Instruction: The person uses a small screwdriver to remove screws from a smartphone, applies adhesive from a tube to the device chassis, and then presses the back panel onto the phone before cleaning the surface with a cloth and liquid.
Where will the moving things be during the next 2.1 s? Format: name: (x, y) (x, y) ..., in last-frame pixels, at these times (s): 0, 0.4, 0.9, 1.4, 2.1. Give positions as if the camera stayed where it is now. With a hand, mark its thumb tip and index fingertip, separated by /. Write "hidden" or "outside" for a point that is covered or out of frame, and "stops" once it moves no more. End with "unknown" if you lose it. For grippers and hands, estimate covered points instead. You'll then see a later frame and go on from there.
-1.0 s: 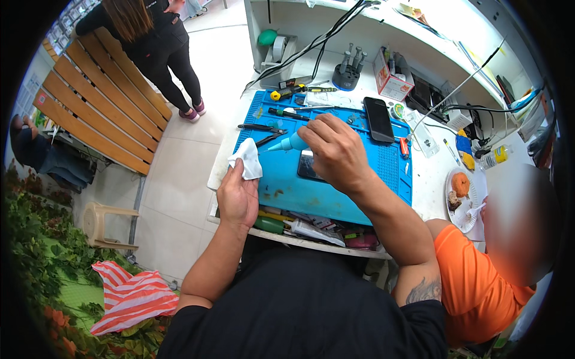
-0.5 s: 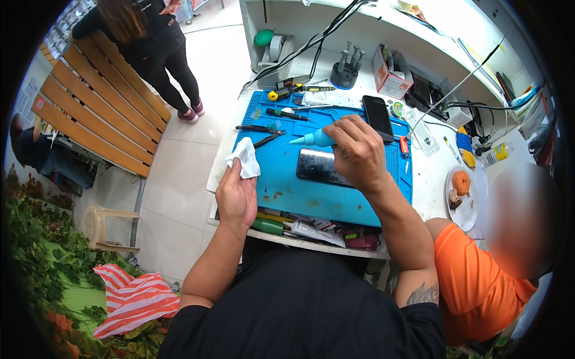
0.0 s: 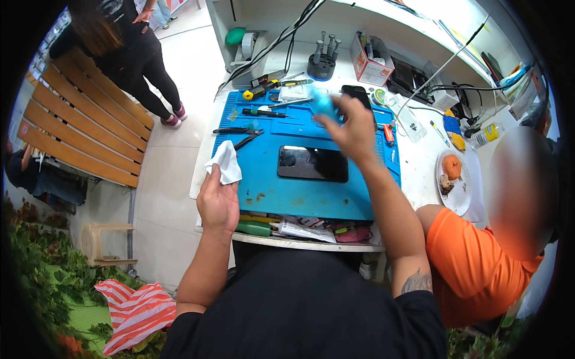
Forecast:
blue squeeze bottle: (323, 104) (363, 81) (351, 61) (348, 66) (348, 66)
white cleaning cloth: (226, 162) (228, 163) (238, 159) (295, 163) (315, 164)
left hand: (213, 163)/(226, 149) (214, 164)/(229, 150) (225, 162)/(237, 149) (301, 183)/(290, 140) (327, 219)/(318, 162)
right hand: (320, 118)/(329, 100) (353, 82)/(372, 74) (341, 66)/(359, 57) (355, 92)/(368, 89) (359, 193)/(350, 178)

